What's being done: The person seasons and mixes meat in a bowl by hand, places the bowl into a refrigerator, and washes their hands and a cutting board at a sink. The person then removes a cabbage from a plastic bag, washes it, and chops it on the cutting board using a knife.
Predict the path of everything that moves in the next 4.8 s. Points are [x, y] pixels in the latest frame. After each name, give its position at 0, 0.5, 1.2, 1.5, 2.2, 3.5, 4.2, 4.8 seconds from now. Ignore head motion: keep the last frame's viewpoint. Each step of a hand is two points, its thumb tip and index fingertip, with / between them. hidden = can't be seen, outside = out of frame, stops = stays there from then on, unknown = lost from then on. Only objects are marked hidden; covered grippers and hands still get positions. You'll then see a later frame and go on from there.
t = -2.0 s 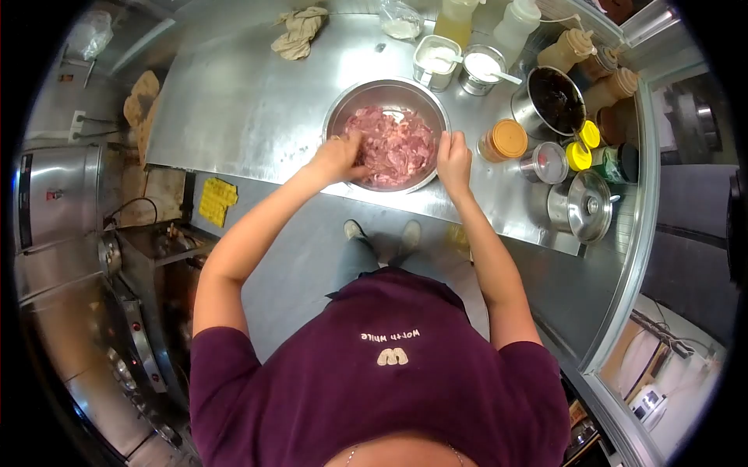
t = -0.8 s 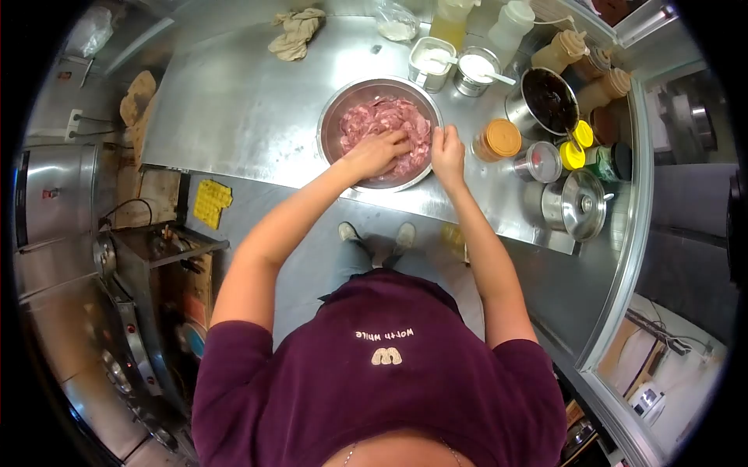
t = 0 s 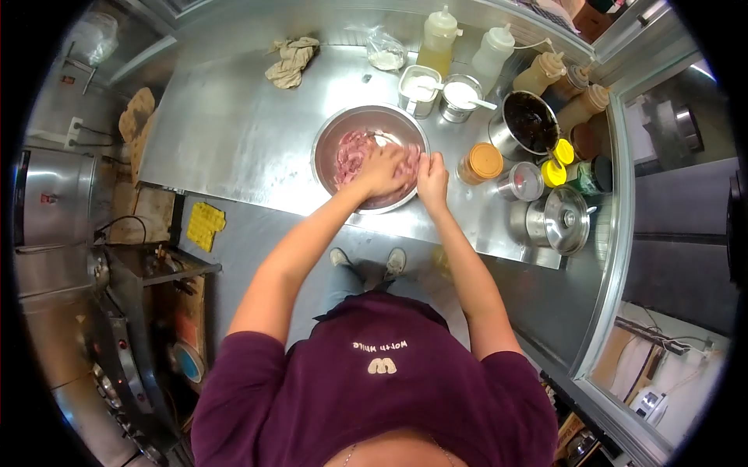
steel bowl of raw meat: [369, 158] [364, 166] [408, 256] [463, 358] [500, 456] [658, 274] [669, 264] [655, 247]
dark gray refrigerator door: [678, 274] [678, 274] [678, 274] [678, 274] [678, 274] [678, 274] [678, 274] [692, 282]
left hand: [407, 179]/[407, 151] [359, 128]/[364, 124] [425, 216]/[435, 208] [492, 283]/[501, 276] [531, 418]/[528, 417] [682, 225]/[679, 225] [707, 234]/[706, 236] [709, 241]/[707, 242]
right hand: [424, 155]/[427, 163] [401, 185]/[397, 182] [436, 304]/[439, 290] [456, 406]/[463, 396] outside [657, 298]/[656, 294] [668, 280]/[666, 281] [653, 250]/[650, 254]

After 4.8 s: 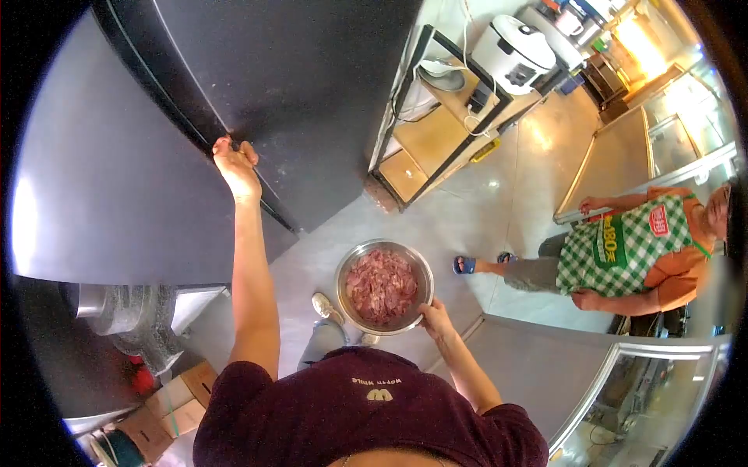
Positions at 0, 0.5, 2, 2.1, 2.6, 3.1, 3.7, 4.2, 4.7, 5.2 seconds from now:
steel bowl of raw meat: [385, 287] [388, 301] [366, 140] [365, 140] [340, 97] [310, 25] [304, 25] [270, 44] [269, 37] [271, 32]
dark gray refrigerator door: [304, 93] [335, 85] [521, 29] stops
left hand: [221, 141]/[226, 141] [275, 202]/[275, 185] [222, 246]/[227, 248] [226, 247]/[231, 248] [230, 255]/[235, 255] [231, 273]/[236, 273] [227, 271]/[231, 272] [226, 278]/[228, 278] [228, 273]/[233, 274] [228, 240]/[230, 242]
right hand: [419, 307]/[416, 296] [422, 322]/[419, 311] [405, 142]/[399, 137] [402, 140]/[396, 134] [389, 90]/[381, 87] [337, 18]/[333, 19] [328, 14]/[327, 13] [296, 13]/[296, 15] [300, 12]/[299, 16] [433, 181]/[431, 188]

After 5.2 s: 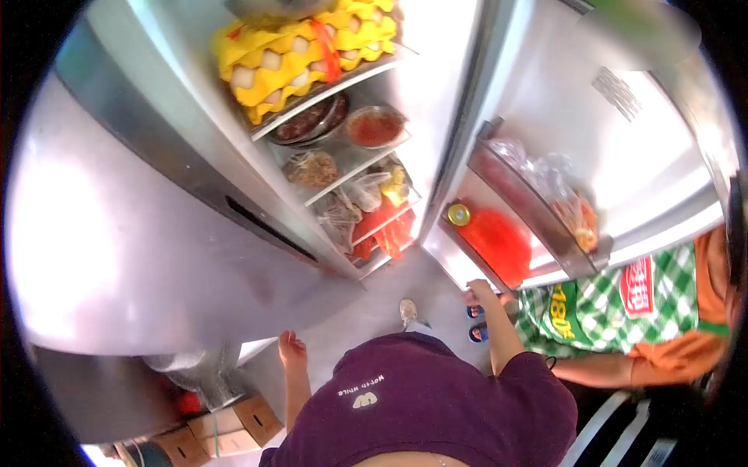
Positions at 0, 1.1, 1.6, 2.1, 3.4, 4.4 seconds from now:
dark gray refrigerator door: [579, 158] [456, 65] [388, 91] [388, 91] [388, 91] hidden
left hand: [284, 332]/[286, 333] [340, 288]/[340, 292] [351, 285]/[350, 289] [464, 257]/[462, 261] [543, 237]/[540, 238] [592, 184]/[592, 184]
right hand: [467, 282]/[465, 286] [445, 287]/[443, 271] [447, 308]/[451, 298] [482, 327]/[482, 329] [513, 359]/[510, 359] [598, 292]/[596, 294]

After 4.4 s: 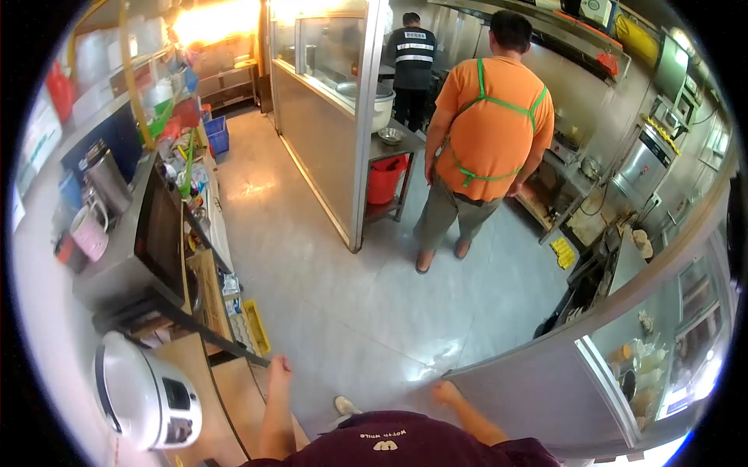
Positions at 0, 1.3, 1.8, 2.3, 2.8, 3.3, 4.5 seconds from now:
left hand: [280, 356]/[281, 357] [248, 222]/[248, 223] [280, 195]/[281, 196] [280, 197]/[279, 197] [272, 205]/[274, 204] [277, 200]/[278, 200] [230, 153]/[231, 154]
right hand: [433, 392]/[433, 391] [368, 178]/[368, 167] [404, 267]/[402, 270] [389, 222]/[387, 225] [394, 235]/[394, 240] [396, 231]/[395, 236] [321, 179]/[322, 182]

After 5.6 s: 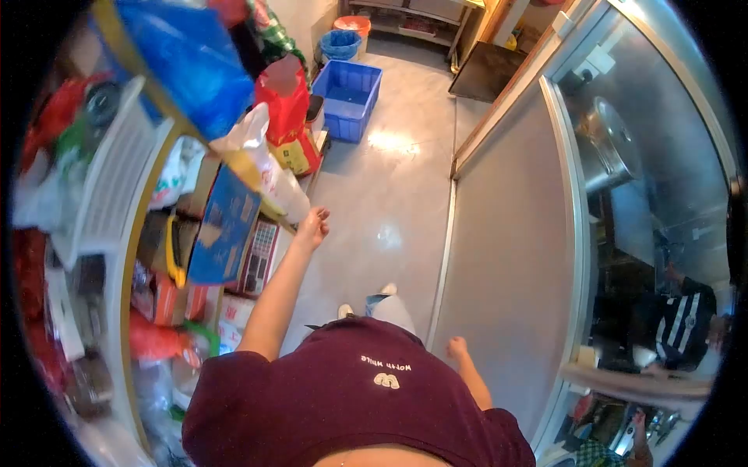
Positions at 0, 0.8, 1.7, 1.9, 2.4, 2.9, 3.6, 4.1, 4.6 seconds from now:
left hand: [321, 206]/[322, 209] [319, 125]/[320, 125] [356, 44]/[356, 45] [353, 42]/[354, 43] [355, 34]/[355, 35] outside outside outside outside
right hand: [449, 341]/[446, 342] [446, 134]/[443, 136] [465, 78]/[463, 80] [458, 71]/[458, 72] [456, 71]/[456, 74] [450, 41]/[448, 43] outside outside outside

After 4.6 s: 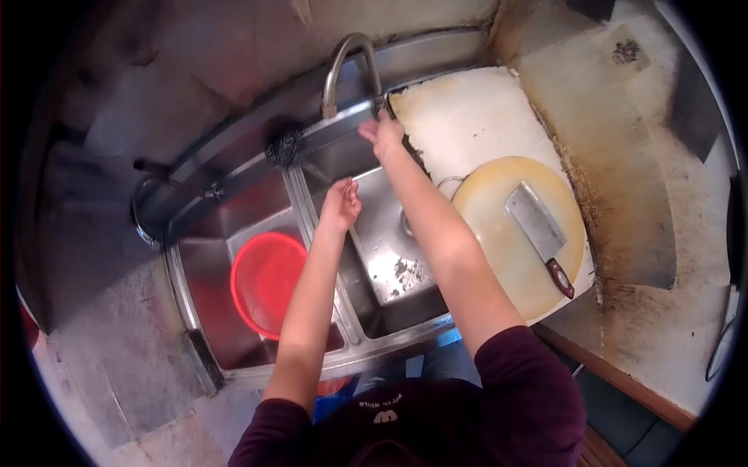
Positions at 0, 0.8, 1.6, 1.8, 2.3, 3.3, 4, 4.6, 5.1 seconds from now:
curved metal faucet: [352, 41] [329, 103] stops
left hand: [347, 178]/[350, 179] [344, 162]/[347, 166] [352, 164]/[359, 156] [355, 172]/[363, 164] [373, 164]/[381, 168] [449, 270]/[453, 278] [462, 230]/[468, 231] [434, 232]/[441, 238] [418, 201]/[416, 199]
right hand: [382, 107]/[377, 115] [337, 183]/[346, 161] [329, 179]/[324, 180] [344, 167]/[344, 170] [358, 74]/[333, 93] [385, 206]/[390, 203] [373, 212]/[371, 214] [386, 230]/[386, 231] [380, 205]/[390, 192]

